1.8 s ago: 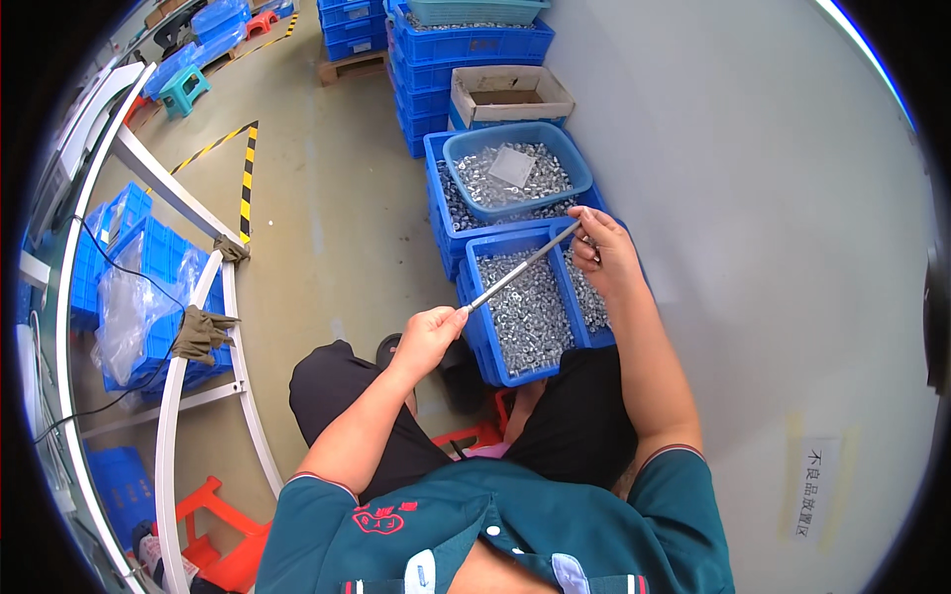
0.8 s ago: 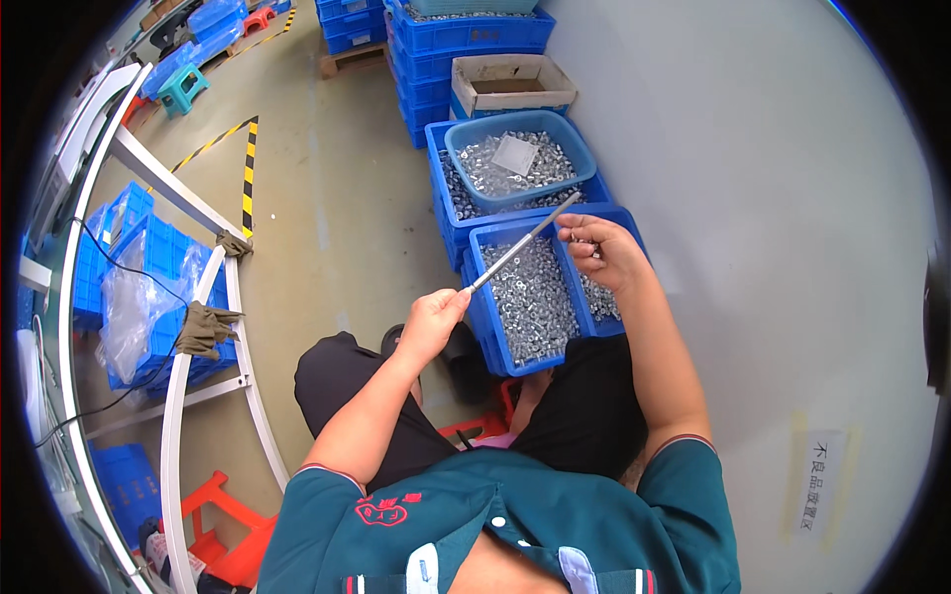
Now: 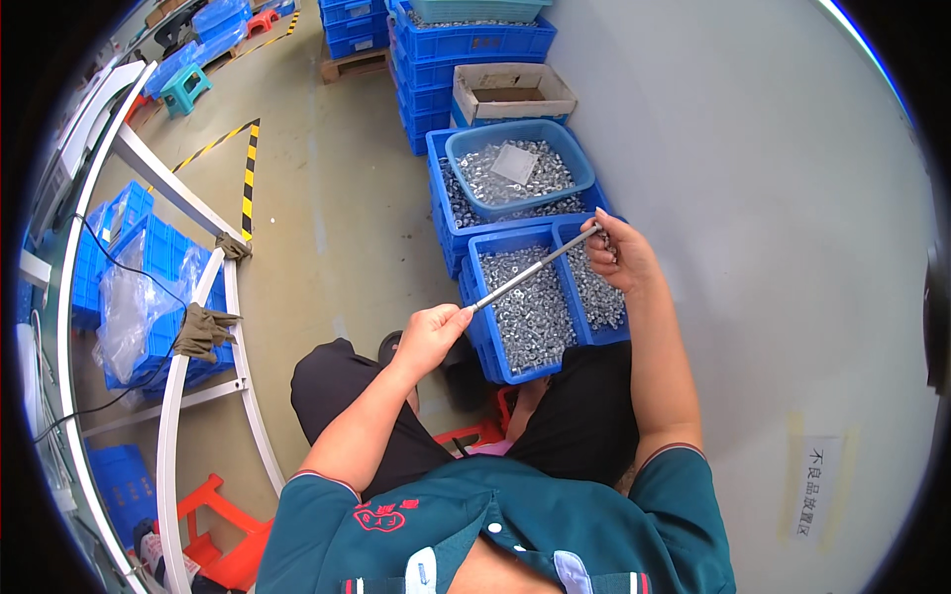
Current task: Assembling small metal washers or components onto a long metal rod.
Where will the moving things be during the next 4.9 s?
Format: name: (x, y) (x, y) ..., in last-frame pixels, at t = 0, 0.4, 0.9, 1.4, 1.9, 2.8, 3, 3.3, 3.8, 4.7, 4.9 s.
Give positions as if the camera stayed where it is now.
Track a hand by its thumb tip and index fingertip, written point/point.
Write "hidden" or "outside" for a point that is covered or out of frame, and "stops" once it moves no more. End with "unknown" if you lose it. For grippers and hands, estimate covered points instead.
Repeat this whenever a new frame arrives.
long metal rod: (535, 267) (529, 265) (521, 253) (533, 267) (527, 272) (532, 265) (531, 266) (527, 263) (521, 253) (517, 251) (522, 261)
handful of small metal nuts: (606, 245) (597, 245) (585, 259) (606, 242) (592, 254) (608, 247) (606, 246) (603, 247) (596, 249) (583, 252) (596, 244)
right hand: (602, 210)/(589, 228) (598, 206)/(578, 221) (570, 229)/(558, 241) (601, 214)/(592, 219) (575, 223)/(575, 231) (605, 210)/(590, 210) (601, 211)/(588, 210) (594, 211)/(584, 211) (540, 258)/(536, 259) (573, 226)/(564, 227) (588, 215)/(578, 219)

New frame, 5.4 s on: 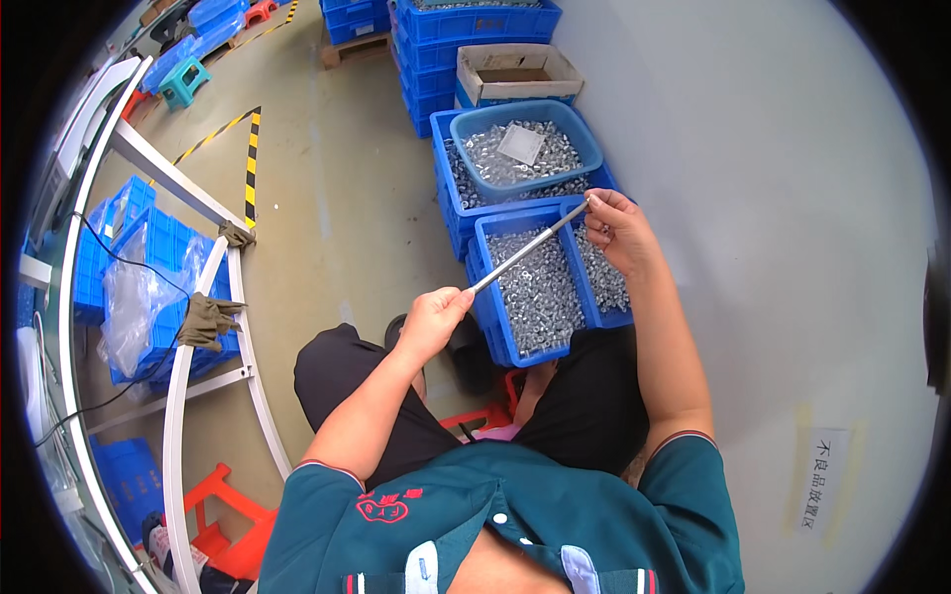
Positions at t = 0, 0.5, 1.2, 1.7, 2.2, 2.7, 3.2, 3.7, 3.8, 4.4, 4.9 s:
handful of small metal nuts: (606, 230) (599, 240) (610, 230) (613, 232) (616, 233) (587, 253) (611, 234) (606, 236) stops
right hand: (594, 196)/(590, 197) (581, 210)/(573, 212) (603, 192)/(591, 196) (571, 216)/(561, 218) (602, 198)/(597, 206) (566, 231)/(556, 225) (605, 204)/(598, 203) (608, 200)/(593, 186) (604, 201)/(588, 188) (592, 210)/(582, 205) (609, 193)/(598, 192)

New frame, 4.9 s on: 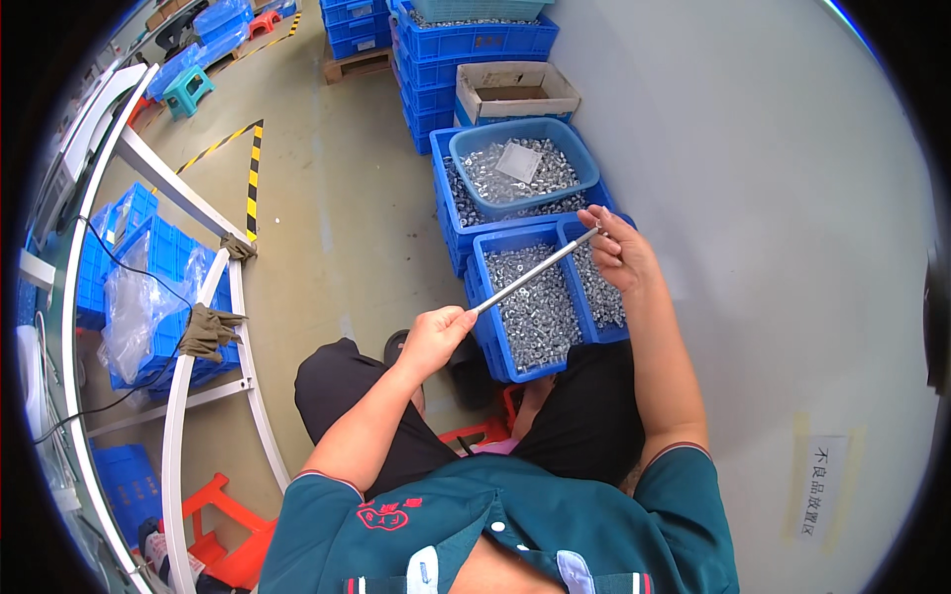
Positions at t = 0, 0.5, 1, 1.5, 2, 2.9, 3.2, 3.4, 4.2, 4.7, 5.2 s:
right hand: (605, 211)/(594, 209) (591, 216)/(585, 202) (588, 226)/(576, 221) (589, 221)/(582, 226) (597, 208)/(588, 222) (605, 213)/(595, 196) (591, 218)/(586, 195) (593, 220)/(584, 195) (603, 206)/(579, 207) (619, 214)/(607, 210) (602, 217)/(594, 202)

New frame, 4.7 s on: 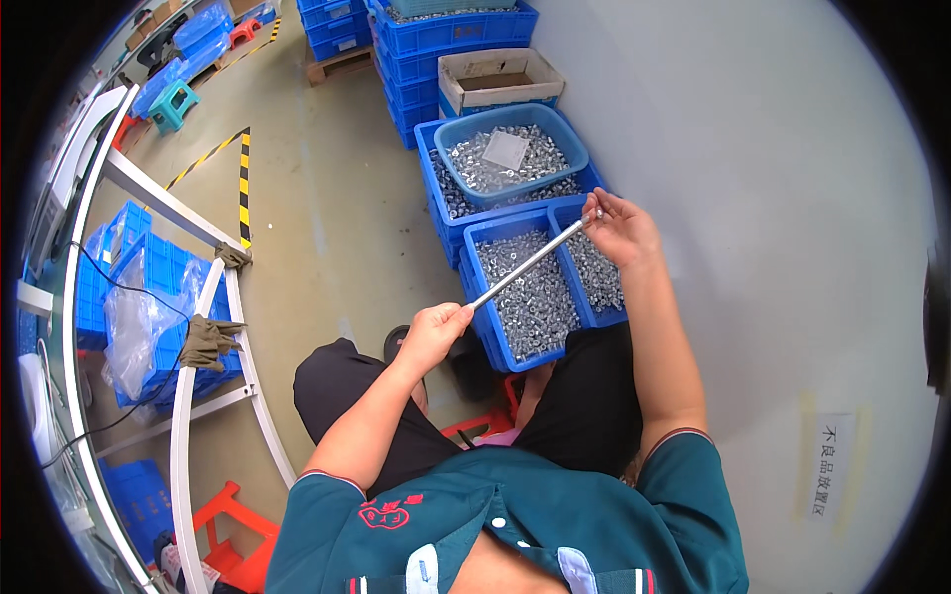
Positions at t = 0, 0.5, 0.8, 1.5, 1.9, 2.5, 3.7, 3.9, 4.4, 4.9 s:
long metal rod: (533, 261) (524, 255) (521, 256) (519, 255) (528, 262) (536, 259) (538, 284) (516, 279) (497, 257) (495, 260)
left hand: (469, 308)/(460, 333) (465, 306)/(455, 330) (464, 305)/(454, 330) (462, 304)/(453, 328) (464, 305)/(455, 322) (475, 302)/(462, 317) (500, 330)/(496, 309) (474, 329)/(472, 322) (462, 313)/(463, 306) (462, 315)/(463, 313)
right hand: (608, 196)/(596, 192) (589, 199)/(581, 185) (588, 206)/(578, 184) (583, 200)/(573, 174) (597, 209)/(584, 186) (599, 208)/(596, 211) (585, 252)/(578, 243) (606, 243)/(601, 233) (521, 300)/(537, 286) (505, 296)/(519, 290)

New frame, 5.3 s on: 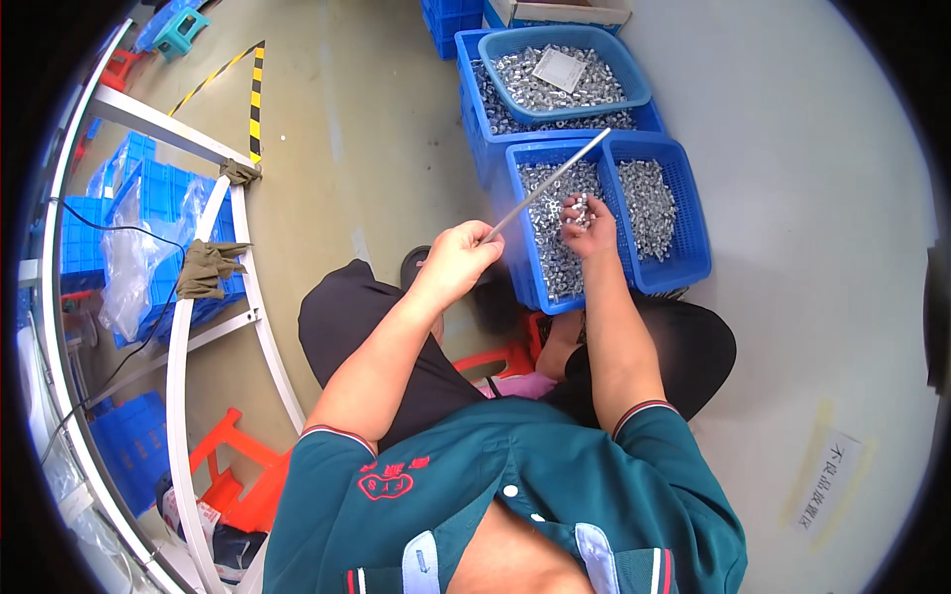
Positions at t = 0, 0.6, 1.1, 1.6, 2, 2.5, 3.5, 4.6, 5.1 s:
long metal rod: (545, 186) (550, 186) (546, 179) (573, 195) (578, 177) (573, 164) (570, 183) (566, 191) (572, 196)
handful of small metal nuts: (578, 212) (584, 209) (601, 196) (660, 183) (634, 189) (654, 179) (663, 178) (668, 185) (677, 190)
left hand: (499, 246)/(500, 246) (499, 245)/(499, 246) (499, 237)/(496, 240) (502, 242)/(502, 256) (511, 233)/(511, 244) (500, 226)/(501, 241) (491, 238)/(490, 249) stops
right hand: (589, 194)/(578, 194) (590, 195)/(578, 187) (606, 175)/(592, 170) (658, 152)/(643, 146) (621, 156)/(611, 152) (647, 148)/(634, 149) (659, 138)/(642, 147) (653, 146)/(646, 142) (655, 153)/(650, 150)

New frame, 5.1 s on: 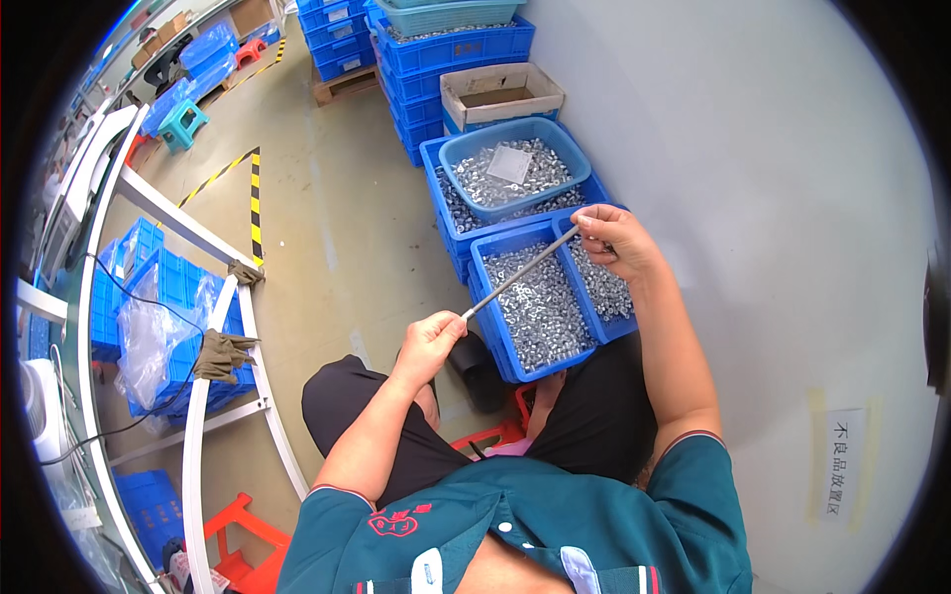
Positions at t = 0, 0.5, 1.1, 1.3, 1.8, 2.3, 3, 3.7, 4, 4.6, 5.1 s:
long metal rod: (520, 273) (517, 255) (521, 267) (521, 267) (519, 264) (522, 268) (523, 262) (514, 254) (520, 266) (525, 266) (532, 267)
left hand: (462, 321)/(463, 330) (462, 313)/(463, 326) (461, 320)/(462, 329) (462, 319)/(463, 328) (462, 318)/(463, 329) (461, 321)/(461, 331) (466, 315)/(466, 327) (458, 314)/(459, 328) (461, 318)/(461, 329) (467, 320)/(469, 330) (479, 324)/(484, 341)
right hand: (580, 221)/(578, 219) (579, 219)/(567, 223) (590, 201)/(577, 213) (583, 204)/(570, 215) (590, 208)/(576, 207) (587, 207)/(577, 218) (575, 211)/(558, 220) (585, 219)/(573, 209) (595, 217)/(586, 201) (585, 215)/(588, 200) (587, 208)/(593, 197)

